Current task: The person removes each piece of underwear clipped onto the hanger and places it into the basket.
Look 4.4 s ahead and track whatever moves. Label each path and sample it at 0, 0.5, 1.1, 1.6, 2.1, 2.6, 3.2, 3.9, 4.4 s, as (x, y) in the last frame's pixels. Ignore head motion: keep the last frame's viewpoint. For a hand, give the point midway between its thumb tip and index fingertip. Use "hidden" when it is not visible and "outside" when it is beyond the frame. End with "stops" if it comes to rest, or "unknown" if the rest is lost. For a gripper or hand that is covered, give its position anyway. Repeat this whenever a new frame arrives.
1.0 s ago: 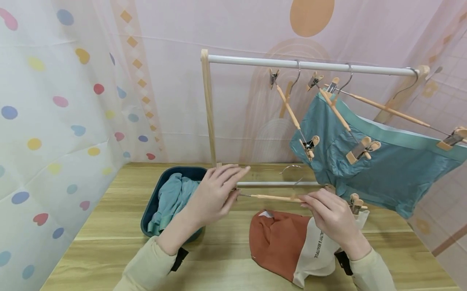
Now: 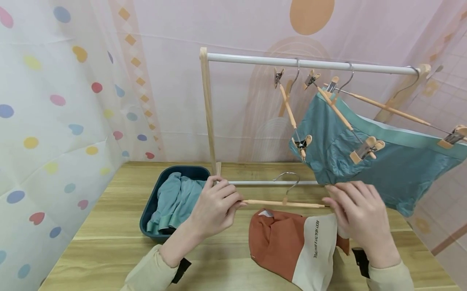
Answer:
wooden clip hanger: (285, 203) (283, 204) (283, 204) (283, 204) (280, 201) (280, 201) (287, 200) (303, 197) (338, 172)
left hand: (234, 200) (231, 201) (231, 201) (231, 202) (228, 200) (229, 198) (209, 150) (204, 128) (205, 132)
right hand: (312, 193) (323, 198) (325, 206) (327, 202) (322, 195) (291, 201) (307, 203) (321, 199) (355, 176)

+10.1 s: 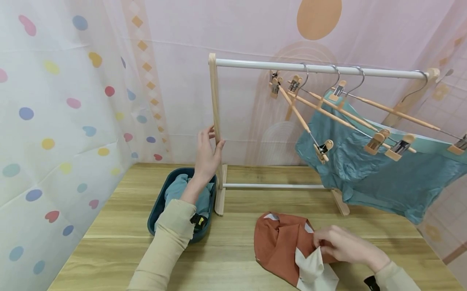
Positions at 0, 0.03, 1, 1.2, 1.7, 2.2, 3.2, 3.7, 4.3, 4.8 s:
rust-orange underwear with cream waistband: (296, 251) (297, 252) (296, 239) (301, 233) (302, 220) (302, 216) (301, 201) (272, 194) (236, 185) (212, 175)
left hand: (209, 132) (208, 133) (265, 210) (274, 227) (288, 257) (289, 247) (220, 191) (196, 169) (166, 145) (150, 124)
right hand: (306, 249) (306, 247) (307, 195) (310, 185) (312, 168) (310, 160) (332, 153) (321, 158) (284, 163) (253, 161)

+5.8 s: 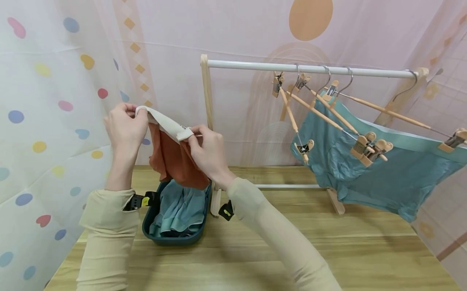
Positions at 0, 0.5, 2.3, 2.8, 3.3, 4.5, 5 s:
rust-orange underwear with cream waistband: (175, 152) (175, 153) (179, 199) stops
left hand: (131, 111) (133, 119) (146, 220) unknown
right hand: (179, 133) (177, 128) (183, 223) (187, 229) (195, 207) (196, 213) (198, 212)

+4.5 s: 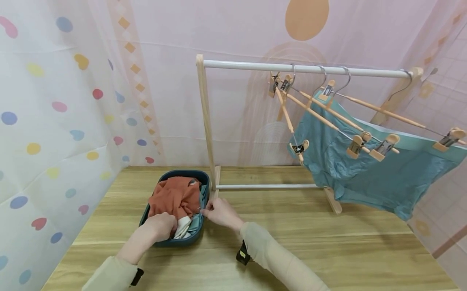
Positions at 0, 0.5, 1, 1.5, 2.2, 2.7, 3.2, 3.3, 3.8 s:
rust-orange underwear with cream waistband: (176, 200) (176, 200) (167, 194) stops
left hand: (160, 232) (162, 234) (184, 203) (199, 141) (206, 141) stops
right hand: (193, 213) (196, 212) (228, 197) (282, 174) (381, 142) (380, 112) (384, 111) (386, 110) (388, 118)

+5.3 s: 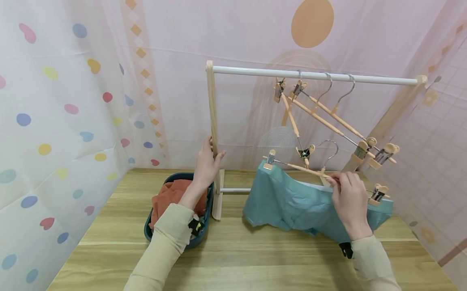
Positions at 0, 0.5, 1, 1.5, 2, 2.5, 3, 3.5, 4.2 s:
teal underwear: hidden (299, 211) (292, 217) (288, 219) (286, 222) (301, 241) stops
wooden clip hanger: hidden (308, 181) (299, 189) (295, 191) (292, 193) (290, 195) (286, 194) (279, 195) (274, 196)

